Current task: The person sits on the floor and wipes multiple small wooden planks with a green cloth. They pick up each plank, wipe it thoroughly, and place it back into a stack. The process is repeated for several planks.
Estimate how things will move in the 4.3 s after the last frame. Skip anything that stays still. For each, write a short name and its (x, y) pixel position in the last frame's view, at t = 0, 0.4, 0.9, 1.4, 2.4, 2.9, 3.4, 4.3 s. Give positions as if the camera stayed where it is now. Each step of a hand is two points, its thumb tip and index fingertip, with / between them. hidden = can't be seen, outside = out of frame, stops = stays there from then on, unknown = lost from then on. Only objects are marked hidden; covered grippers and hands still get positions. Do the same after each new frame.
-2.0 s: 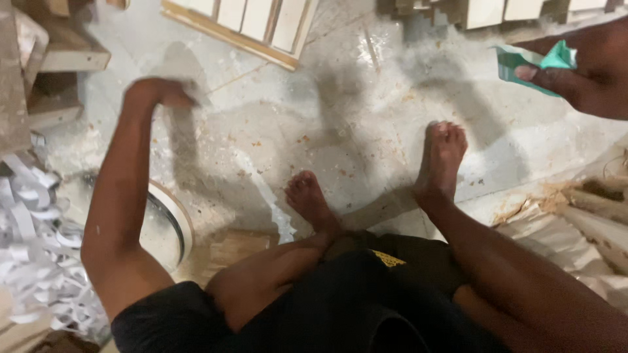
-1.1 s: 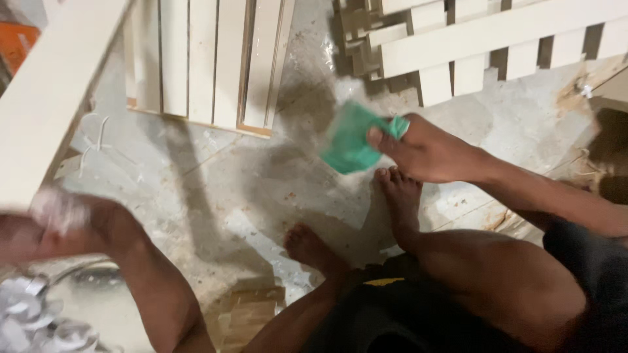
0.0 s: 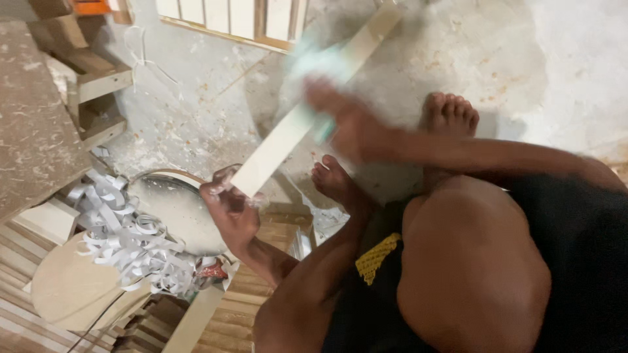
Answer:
green cloth: (316, 80) (321, 76) (375, 24) (258, 163) (392, 35) (405, 62) (396, 11) (402, 45)
cream wooden plank: (316, 103) (320, 99) (302, 107) (315, 113) (283, 136) (391, 38) outside outside
left hand: (257, 192)/(226, 185) (260, 195)/(231, 186) (232, 191)/(224, 191) (259, 187)/(228, 178) (217, 203)/(183, 170) unknown
right hand: (321, 127)/(303, 105) (343, 109)/(321, 87) (377, 32)/(396, 62) (292, 198)/(250, 182) (397, 52)/(386, 43) (409, 58)/(422, 79) (409, 5)/(406, 31) (415, 60)/(403, 66)

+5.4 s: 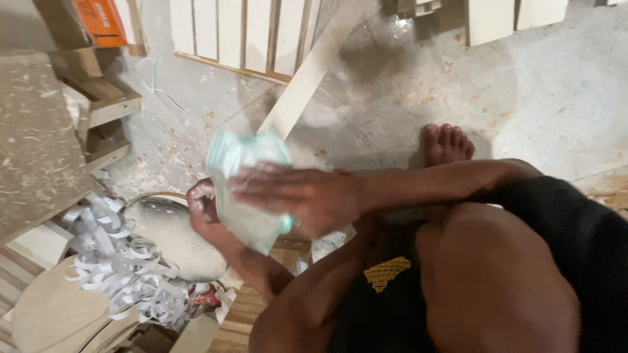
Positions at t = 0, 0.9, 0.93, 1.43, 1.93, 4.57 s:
green cloth: (250, 181) (361, 44) (363, 43) (393, 53) (258, 183) (517, 144)
cream wooden plank: (299, 88) (278, 122) (277, 121) (236, 136) (298, 125) hidden
left hand: (232, 196)/(213, 189) (225, 202)/(195, 180) (227, 201)/(191, 180) (149, 225)/(140, 219) (220, 206)/(215, 196) (241, 16)/outside
right hand: (296, 209)/(247, 180) (359, 69)/(353, 47) (361, 65)/(354, 56) (406, 62)/(390, 58) (279, 240)/(243, 201) (527, 162)/(541, 172)

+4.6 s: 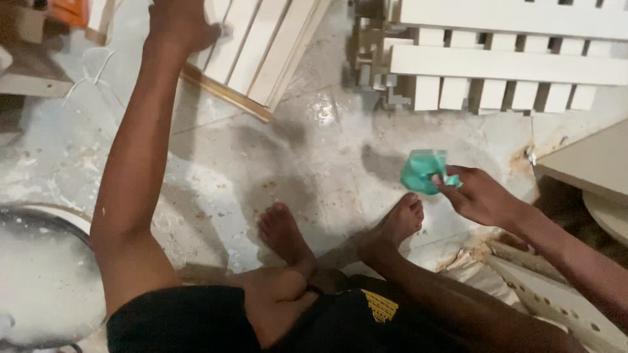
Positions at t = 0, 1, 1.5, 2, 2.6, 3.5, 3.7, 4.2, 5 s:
green cloth: (426, 172) (421, 190) (446, 113) (305, 184) (247, 250) (320, 123) (303, 167) (350, 144) (341, 142)
cream wooden plank: (214, 24) (274, 76) (361, 151) (330, 164) (301, 183) (304, 190) (308, 187) (298, 189) (301, 181)
left hand: (229, 30)/outside (113, 11)/(94, 21) (331, 145)/(296, 114) (288, 239)/(248, 218) (231, 274)/(219, 270) (248, 256)/(240, 246) (256, 258)/(222, 235) (245, 261)/(209, 235) (229, 217)/(191, 205)
right hand: (434, 182)/(439, 195) (435, 195)/(416, 184) (464, 126)/(417, 128) (322, 221)/(290, 188) (274, 257)/(251, 225) (327, 135)/(324, 147) (314, 194)/(289, 153) (351, 182)/(337, 158) (343, 171)/(339, 159)

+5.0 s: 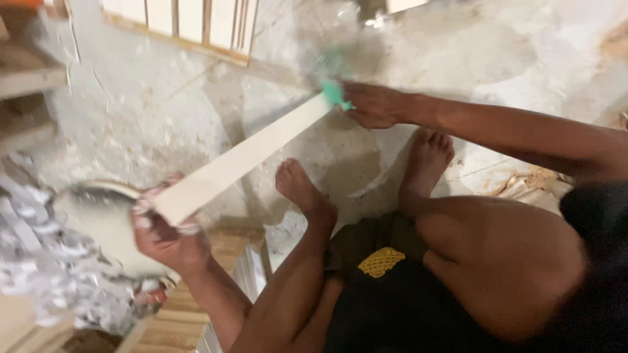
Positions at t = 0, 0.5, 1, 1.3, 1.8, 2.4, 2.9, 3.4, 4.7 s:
green cloth: (333, 80) (383, 136) (419, 74) (422, 74) (385, 142) (367, 125) (372, 57) (259, 157) (281, 130)
cream wooden plank: (250, 157) outside outside outside outside outside outside outside hidden
cream wooden plank: hidden hidden hidden outside outside (162, 16) (182, 69) (267, 115) (282, 121)
left hand: (193, 202)/(157, 195) outside outside (188, 44)/(155, 33) (177, 40)/(143, 30) (178, 38)/(138, 36) (202, 104)/(141, 99) (253, 189)/(186, 174) (235, 205)/(192, 185)
right hand: (341, 116)/(334, 101) (407, 123)/(373, 127) (402, 86)/(392, 50) (421, 50)/(407, 49) (368, 138)/(388, 155) (355, 124)/(382, 137) (361, 86)/(352, 74) (280, 191)/(245, 135) (299, 165)/(272, 131)

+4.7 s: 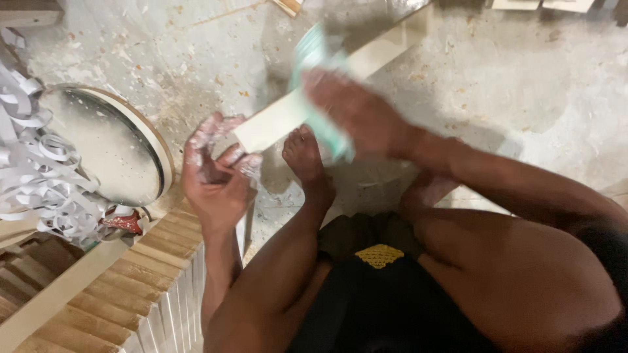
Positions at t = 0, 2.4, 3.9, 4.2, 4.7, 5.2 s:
green cloth: (322, 90) (568, 56) (405, 50) (242, 174) (277, 177) (270, 131)
cream wooden plank: (334, 80) (222, 36) (303, 93) (308, 114) (316, 117) (309, 116)
left hand: (254, 156)/(214, 120) (148, 106)/(103, 76) (222, 124)/(214, 75) (225, 151)/(219, 131) (256, 175)/(229, 149) (276, 171)/(224, 137)
right hand: (327, 134)/(312, 88) (582, 53)/(566, 73) (421, 68)/(403, 40) (240, 203)/(206, 181) (291, 195)/(240, 166) (293, 176)/(266, 137)

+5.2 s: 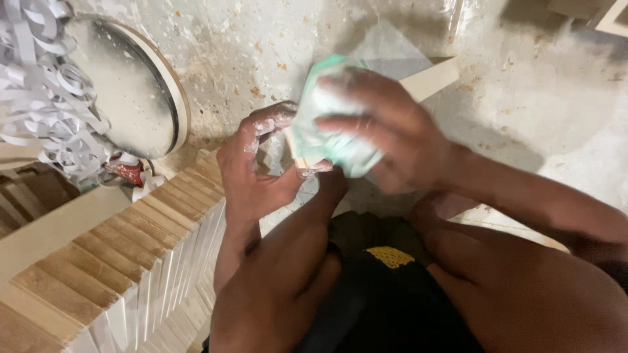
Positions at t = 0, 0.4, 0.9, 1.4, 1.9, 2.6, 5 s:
green cloth: (336, 116) (366, 100) (313, 110) (490, 57) (401, 72) (475, 57) outside
cream wooden plank: (378, 110) (367, 114) (355, 105) (352, 110) (355, 95) (363, 99) outside
left hand: (327, 158)/(284, 111) (290, 146)/(275, 121) (278, 153)/(254, 126) (269, 163)/(249, 135) (255, 145)/(251, 105) (264, 177)/(269, 113) unknown
right hand: (351, 167)/(327, 121) (385, 152)/(368, 104) (317, 156)/(299, 126) (470, 81)/(475, 48) (363, 130)/(368, 94) (459, 89)/(464, 67) outside

